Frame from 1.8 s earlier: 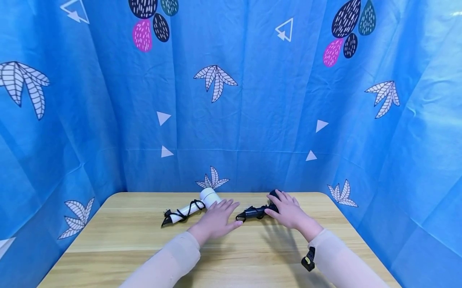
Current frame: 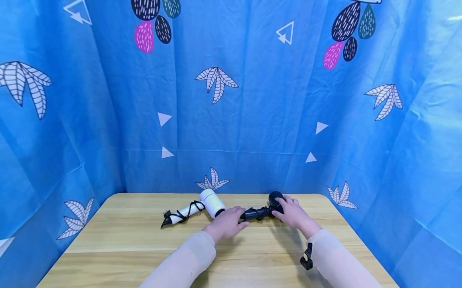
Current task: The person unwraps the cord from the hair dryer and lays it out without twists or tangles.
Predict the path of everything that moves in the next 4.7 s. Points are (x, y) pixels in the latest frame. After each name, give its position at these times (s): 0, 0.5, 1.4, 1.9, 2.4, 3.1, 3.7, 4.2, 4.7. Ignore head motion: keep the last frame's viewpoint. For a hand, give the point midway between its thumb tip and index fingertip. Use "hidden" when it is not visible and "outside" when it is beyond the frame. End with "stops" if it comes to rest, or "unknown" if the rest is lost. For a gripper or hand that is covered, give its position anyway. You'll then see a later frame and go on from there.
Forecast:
black hair dryer with cord: (262, 213) (262, 213) (264, 212) (265, 213) (265, 215) (265, 218) stops
right hand: (272, 206) (273, 205) (276, 204) (277, 204) (277, 205) (278, 206) (278, 210) (277, 212) (277, 216)

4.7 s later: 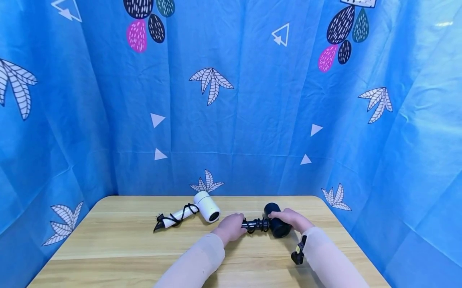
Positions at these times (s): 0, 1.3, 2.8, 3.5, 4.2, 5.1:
black hair dryer with cord: (261, 224) (261, 222) (259, 220) (257, 221) (254, 221) (253, 220)
left hand: (242, 227) (241, 226) (238, 224) (236, 223) (233, 225) (230, 223)
right hand: (272, 218) (272, 217) (270, 216) (267, 217) (264, 217) (263, 215)

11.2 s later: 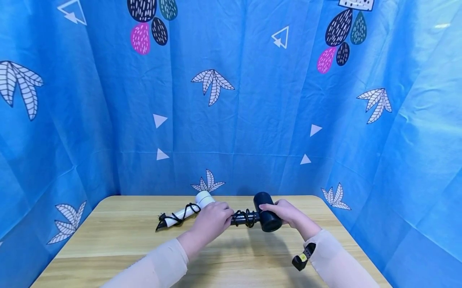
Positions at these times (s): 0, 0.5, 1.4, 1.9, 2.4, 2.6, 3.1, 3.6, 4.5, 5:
left hand: (229, 218) (227, 214) (223, 210) (221, 212) (221, 217) (220, 219) (216, 223) (219, 229) (224, 232) (222, 236)

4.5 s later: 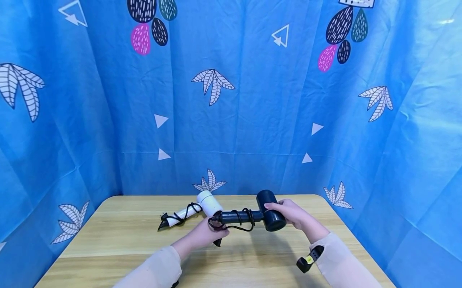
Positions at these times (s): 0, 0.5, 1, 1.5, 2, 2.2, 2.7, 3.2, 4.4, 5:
left hand: (226, 231) (223, 235) (220, 235) (217, 234) (217, 229) (215, 226) (216, 219) (217, 210) (217, 201) (217, 205)

